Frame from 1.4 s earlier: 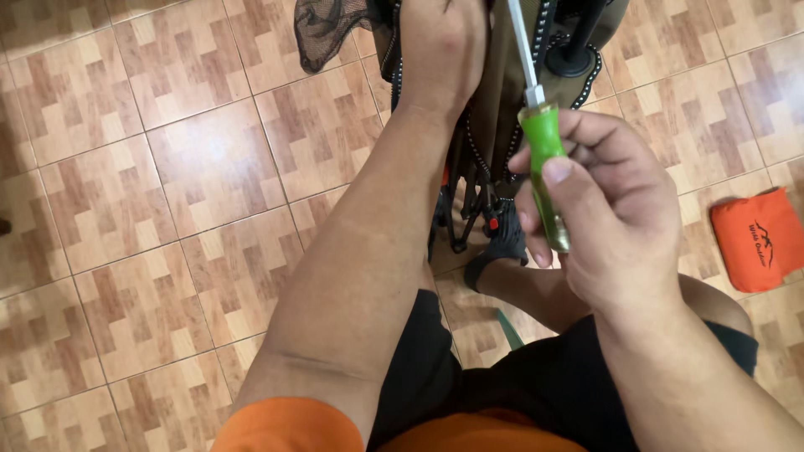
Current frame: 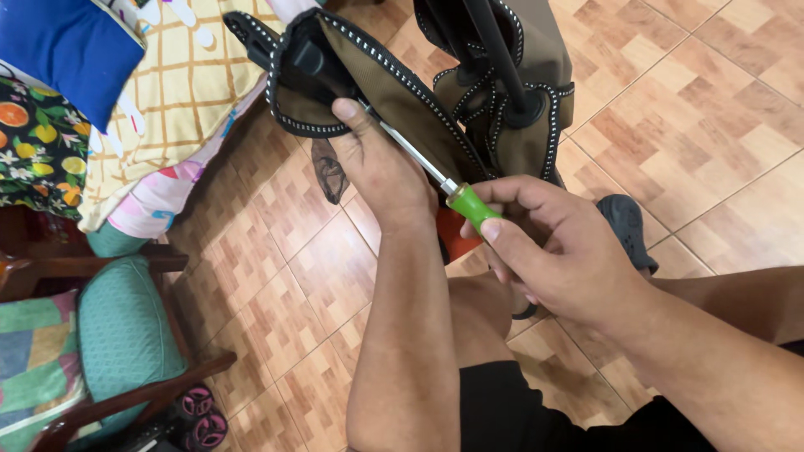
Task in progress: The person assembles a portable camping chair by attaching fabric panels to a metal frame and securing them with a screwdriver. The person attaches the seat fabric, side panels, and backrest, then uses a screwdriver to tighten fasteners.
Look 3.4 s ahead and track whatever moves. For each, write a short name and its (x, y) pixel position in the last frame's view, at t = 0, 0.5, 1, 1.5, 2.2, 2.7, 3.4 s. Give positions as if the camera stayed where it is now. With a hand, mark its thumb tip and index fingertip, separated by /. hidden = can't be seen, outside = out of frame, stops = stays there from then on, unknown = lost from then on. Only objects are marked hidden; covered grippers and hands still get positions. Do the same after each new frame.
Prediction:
green-handled screwdriver: (460, 197) (466, 199) (463, 200) (455, 204) (461, 191) (487, 194) (535, 226)
brown folding camping chair: (459, 113) (459, 131) (461, 134) (441, 115) (419, 127) (431, 141) (461, 165)
left hand: (340, 108)/(360, 77) (340, 108)/(370, 75) (342, 110)/(383, 90) (347, 119)/(368, 90) (366, 123)/(381, 101) (389, 125)/(389, 100) (432, 152)/(426, 128)
right hand: (493, 227)/(471, 203) (501, 231)/(476, 207) (495, 233)/(477, 206) (484, 242)/(469, 208) (490, 182)/(459, 221) (512, 226)/(513, 194) (580, 252)/(566, 242)

